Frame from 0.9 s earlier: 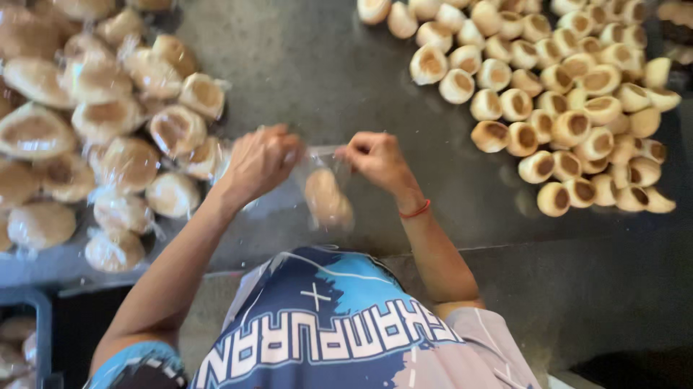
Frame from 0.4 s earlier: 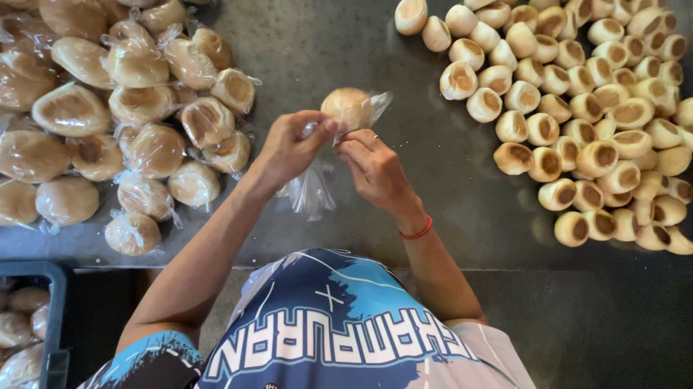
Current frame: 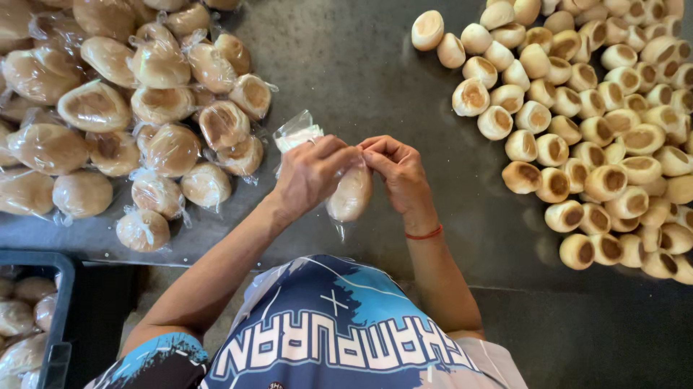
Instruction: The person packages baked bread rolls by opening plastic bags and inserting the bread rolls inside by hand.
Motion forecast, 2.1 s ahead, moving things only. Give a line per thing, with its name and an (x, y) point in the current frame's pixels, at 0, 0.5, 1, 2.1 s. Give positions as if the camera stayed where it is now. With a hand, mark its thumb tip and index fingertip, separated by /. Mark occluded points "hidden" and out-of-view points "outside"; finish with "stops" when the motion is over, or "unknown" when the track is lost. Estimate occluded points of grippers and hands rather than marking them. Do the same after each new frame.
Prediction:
bread roll in clear plastic bag: (350, 192) (333, 168) outside hidden
bunch of clear plastic bags: (296, 136) (314, 210) (266, 215) (325, 216)
left hand: (354, 163)/(355, 156) (330, 154)/(331, 155) (264, 186)/(247, 159) (355, 180)/(354, 180)
right hand: (367, 151)/(361, 150) (340, 160)/(342, 158) (289, 26)/(284, 11) (410, 186)/(418, 178)

